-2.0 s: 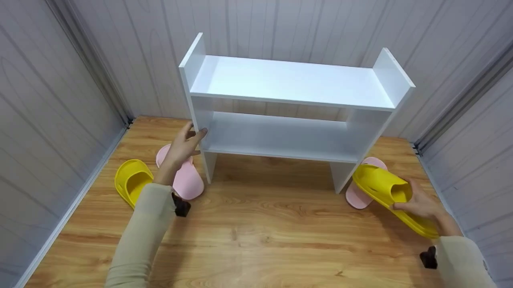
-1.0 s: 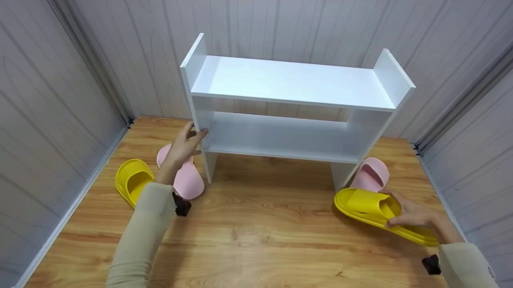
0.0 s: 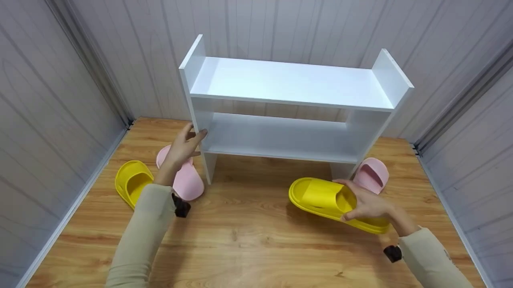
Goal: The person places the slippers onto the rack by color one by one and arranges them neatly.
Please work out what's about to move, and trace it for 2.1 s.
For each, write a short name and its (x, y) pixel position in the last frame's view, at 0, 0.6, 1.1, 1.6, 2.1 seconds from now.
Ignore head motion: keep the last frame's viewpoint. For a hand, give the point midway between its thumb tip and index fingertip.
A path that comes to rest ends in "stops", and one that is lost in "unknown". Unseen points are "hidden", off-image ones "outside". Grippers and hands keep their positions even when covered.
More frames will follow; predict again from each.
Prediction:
yellow slipper: (337, 205) (319, 193) (311, 190) (314, 173) hidden
right hand: (335, 199) (318, 187) (310, 183) (313, 164) unknown

